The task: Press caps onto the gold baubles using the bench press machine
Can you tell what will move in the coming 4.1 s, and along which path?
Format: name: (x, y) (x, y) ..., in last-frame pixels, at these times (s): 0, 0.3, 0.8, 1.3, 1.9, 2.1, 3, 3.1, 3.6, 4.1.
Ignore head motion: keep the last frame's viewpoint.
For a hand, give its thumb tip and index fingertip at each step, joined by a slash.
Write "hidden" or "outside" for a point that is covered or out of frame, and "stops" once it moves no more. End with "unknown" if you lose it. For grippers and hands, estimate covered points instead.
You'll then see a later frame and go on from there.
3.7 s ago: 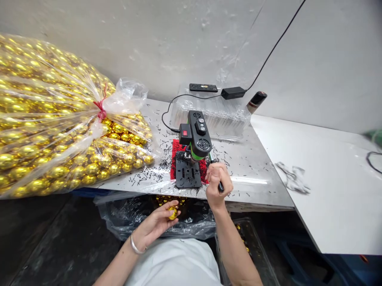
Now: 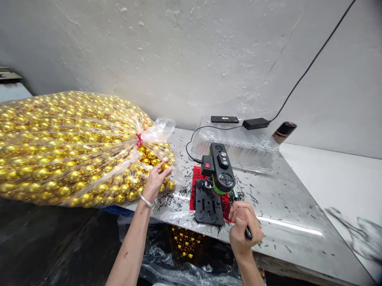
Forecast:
black-handled press lever: (247, 232) (251, 229) (253, 229) (241, 234) (233, 232) (253, 231) (250, 231) (250, 231) (249, 232) (255, 228)
gold bauble: (166, 168) (192, 191) (210, 202) (210, 202) (210, 201) (210, 201) hidden hidden hidden hidden
gold bauble: hidden hidden hidden hidden hidden hidden hidden hidden (187, 194) (200, 196)
left hand: (172, 166)/(169, 161) (195, 190)/(195, 187) (213, 206)/(211, 196) stops
right hand: (238, 210)/(233, 225) (243, 206)/(236, 221) (244, 206)/(237, 221) (237, 219)/(228, 226) (229, 221)/(222, 225) (241, 209)/(235, 222) (240, 209)/(236, 223) (239, 209)/(236, 224) (239, 210)/(234, 224) (244, 204)/(236, 218)

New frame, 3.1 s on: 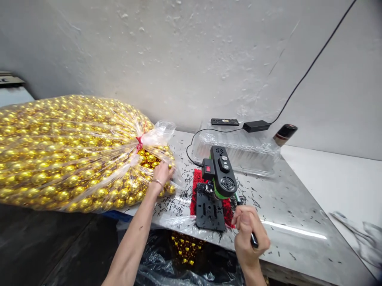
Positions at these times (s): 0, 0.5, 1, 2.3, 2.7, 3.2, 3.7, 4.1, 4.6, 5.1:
black-handled press lever: (253, 238) (252, 239) (258, 236) (240, 241) (246, 242) (254, 237) (253, 238) (253, 238) (251, 240) (250, 241)
gold bauble: hidden (187, 199) (201, 201) (212, 205) (212, 205) (193, 280) hidden hidden hidden hidden
gold bauble: hidden hidden hidden hidden hidden hidden hidden (196, 204) (210, 205) (211, 206)
left hand: (173, 168)/(173, 166) (187, 195)/(188, 191) (202, 197)/(200, 195) (213, 209)/(211, 200) (213, 208)/(212, 199) (188, 219)/(187, 207) (179, 173)/(175, 175) (196, 203)/(196, 195) (212, 208)/(210, 199) (213, 210)/(212, 201)
right hand: (241, 215)/(238, 231) (241, 216)/(236, 231) (246, 210)/(238, 225) (237, 229)/(226, 232) (239, 222)/(232, 232) (244, 211)/(237, 227) (243, 214)/(236, 228) (242, 214)/(235, 229) (241, 217)/(235, 231) (240, 219)/(234, 231)

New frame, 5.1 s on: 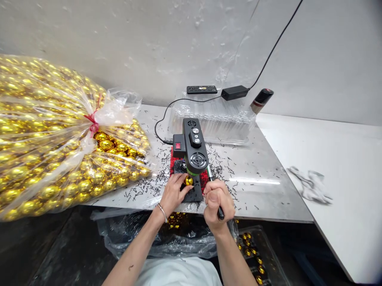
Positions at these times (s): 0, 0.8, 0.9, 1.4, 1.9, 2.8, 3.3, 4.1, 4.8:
black-handled press lever: (220, 211) (206, 208) (211, 210) (222, 210) (220, 209) (225, 208) (220, 211) (209, 210) (221, 209)
gold bauble: (189, 181) (189, 180) (190, 180) (174, 222) hidden hidden hidden hidden hidden
left hand: (190, 184)/(189, 176) (192, 184)/(189, 175) (192, 184)/(190, 175) (179, 222)/(179, 205) (145, 154)/(148, 153) (188, 182)/(185, 174) (190, 183)/(188, 175) (190, 183)/(188, 175) (167, 214)/(171, 201)
right hand: (210, 193)/(206, 205) (204, 200)/(198, 203) (207, 198)/(201, 204) (214, 188)/(208, 204) (211, 188)/(206, 202) (216, 185)/(208, 199) (212, 193)/(206, 204) (205, 198)/(200, 204) (212, 188)/(206, 202)

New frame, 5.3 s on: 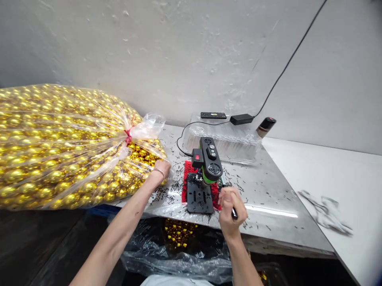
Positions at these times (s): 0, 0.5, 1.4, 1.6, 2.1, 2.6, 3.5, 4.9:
black-handled press lever: (233, 213) (236, 213) (234, 215) (233, 215) (226, 218) (222, 216) (234, 215) (233, 214)
gold bauble: hidden (181, 187) (200, 193) (201, 194) (201, 193) (201, 193) hidden hidden
left hand: (175, 164)/(173, 163) (183, 187)/(182, 180) (200, 197)/(200, 189) (201, 197)/(200, 189) (203, 196)/(201, 189) (203, 196)/(201, 188) (175, 212)/(178, 205) (199, 193)/(197, 185)
right hand: (226, 195)/(221, 207) (228, 194)/(222, 207) (225, 198)/(221, 209) (225, 198)/(220, 209) (222, 208)/(215, 213) (220, 208)/(213, 212) (225, 196)/(220, 209) (226, 198)/(221, 209)

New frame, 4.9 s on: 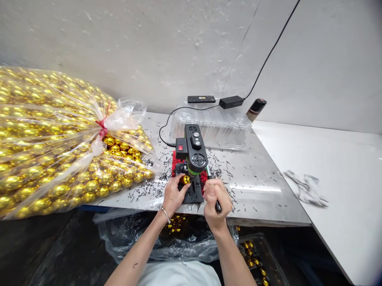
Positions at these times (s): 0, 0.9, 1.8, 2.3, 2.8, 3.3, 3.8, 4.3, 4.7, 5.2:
black-handled press lever: (217, 206) (212, 208) (225, 199) (221, 203) (221, 203) (220, 203) (225, 201) (224, 201) (215, 208) (208, 207)
gold bauble: (186, 180) (190, 184) (182, 201) hidden hidden hidden hidden hidden hidden hidden
gold bauble: hidden hidden hidden hidden hidden (148, 168) (176, 178) (187, 183) (190, 183) (190, 184)
left hand: (187, 183)/(185, 175) (190, 187)/(188, 178) (183, 205)/(183, 195) (151, 175)/(155, 172) (150, 156)/(148, 154) (150, 167)/(150, 164) (178, 177)/(176, 172) (188, 185)/(187, 178) stops
right hand: (211, 189)/(205, 201) (208, 199)/(201, 204) (214, 179)/(210, 193) (211, 183)/(208, 197) (211, 184)/(207, 197) (211, 186)/(206, 197) (215, 182)/(210, 197) (215, 181)/(210, 196) (210, 193)/(204, 203) (205, 198)/(199, 203)

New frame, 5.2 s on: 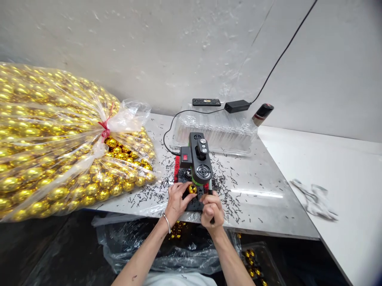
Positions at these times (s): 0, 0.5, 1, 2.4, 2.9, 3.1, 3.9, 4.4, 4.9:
black-handled press lever: (213, 218) (230, 220) (227, 218) (225, 219) (218, 219) (217, 219) (229, 216) (227, 217) (226, 218)
gold bauble: (193, 189) (187, 223) hidden hidden hidden hidden hidden hidden hidden
gold bauble: hidden hidden hidden (192, 190) (193, 188) (194, 189) (192, 234) hidden hidden
left hand: (193, 192)/(192, 183) (186, 227)/(191, 213) (146, 162)/(148, 161) (192, 191)/(191, 182) (196, 191)/(193, 185) (195, 191)/(194, 184) (175, 201)/(172, 187) (155, 159)/(157, 157) (162, 178)/(160, 170)
right hand: (210, 208)/(203, 212) (221, 196)/(214, 211) (220, 196)/(213, 212) (217, 200)/(211, 212) (213, 209)/(205, 213) (214, 209)/(205, 211) (221, 194)/(211, 205) stops

